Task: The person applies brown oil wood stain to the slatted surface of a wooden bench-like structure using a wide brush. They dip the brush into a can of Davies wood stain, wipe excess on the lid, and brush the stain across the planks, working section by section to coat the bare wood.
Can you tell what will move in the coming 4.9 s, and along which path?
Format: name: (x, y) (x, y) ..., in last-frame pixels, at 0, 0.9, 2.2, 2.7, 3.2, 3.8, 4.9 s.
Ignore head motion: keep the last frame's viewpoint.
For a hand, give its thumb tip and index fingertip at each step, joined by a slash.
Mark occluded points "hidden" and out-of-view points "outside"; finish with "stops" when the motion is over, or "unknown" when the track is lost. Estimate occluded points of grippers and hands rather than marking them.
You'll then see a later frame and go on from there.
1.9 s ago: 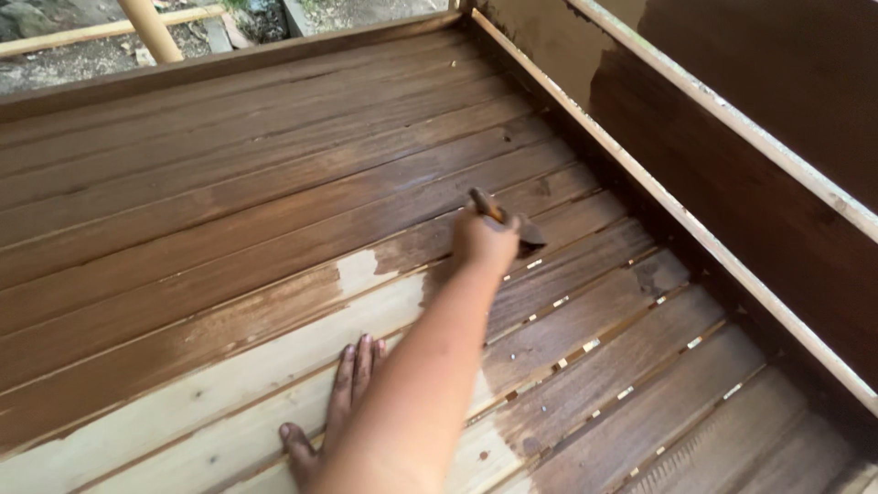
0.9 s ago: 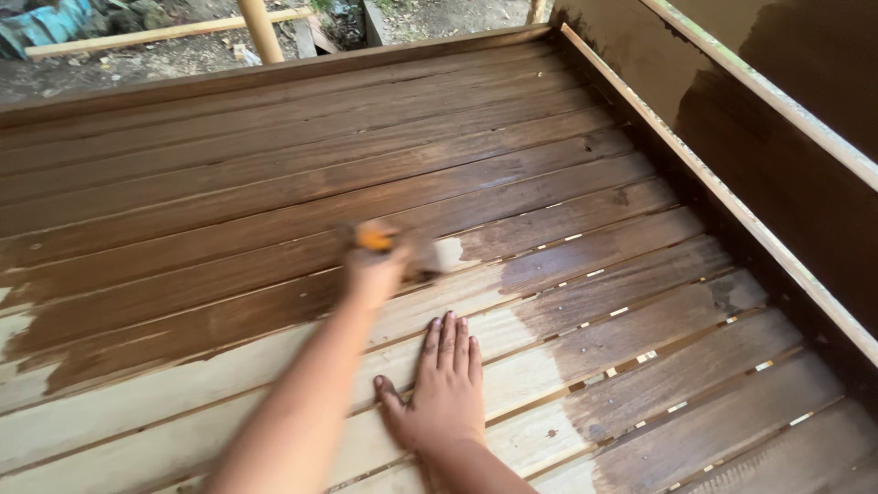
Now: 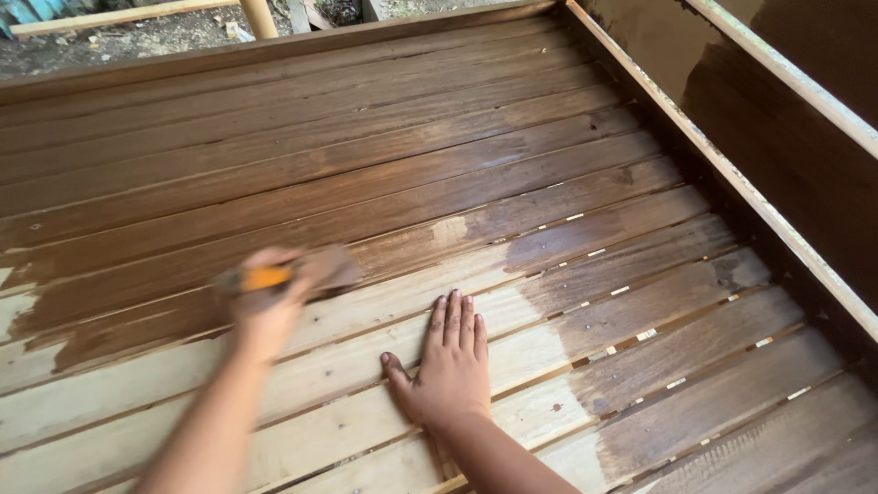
wide paintbrush with orange handle: (291, 274) (166, 319) (65, 417) (450, 235) (82, 313) (462, 209) (436, 213)
left hand: (310, 271)/(302, 257) (194, 314)/(163, 297) (94, 404)/(86, 373) (449, 236)/(438, 236) (99, 288)/(91, 293) (454, 220)/(451, 215) (444, 210)/(431, 207)
right hand: (386, 353)/(448, 295) (385, 355)/(431, 287) (424, 349)/(457, 294) (439, 361)/(469, 297) (428, 353)/(468, 299) (430, 365)/(466, 299) (418, 368)/(463, 310)

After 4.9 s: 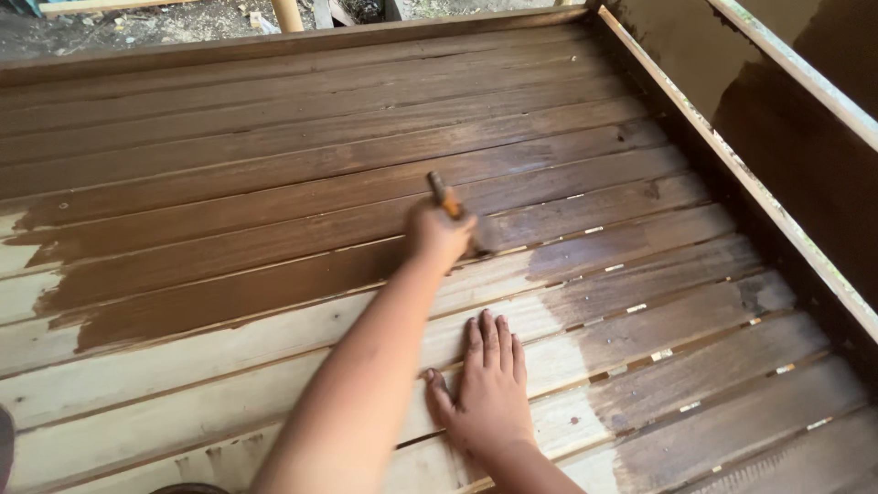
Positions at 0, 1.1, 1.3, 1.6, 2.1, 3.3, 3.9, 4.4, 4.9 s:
wide paintbrush with orange handle: (458, 217) (506, 228) (396, 250) (250, 264) (522, 198) (467, 217) (95, 311) (294, 261) (81, 311)
left hand: (466, 215)/(454, 210) (521, 225)/(503, 214) (418, 250)/(404, 231) (276, 260)/(265, 250) (533, 191)/(515, 193) (479, 214)/(465, 209) (120, 300)/(99, 293) (306, 263)/(303, 252) (91, 301)/(90, 300)
right hand: (434, 373)/(482, 318) (434, 385)/(480, 323) (428, 374)/(479, 319) (428, 373)/(479, 317) (437, 384)/(460, 326) (438, 373)/(482, 315) (341, 378)/(381, 310) stops

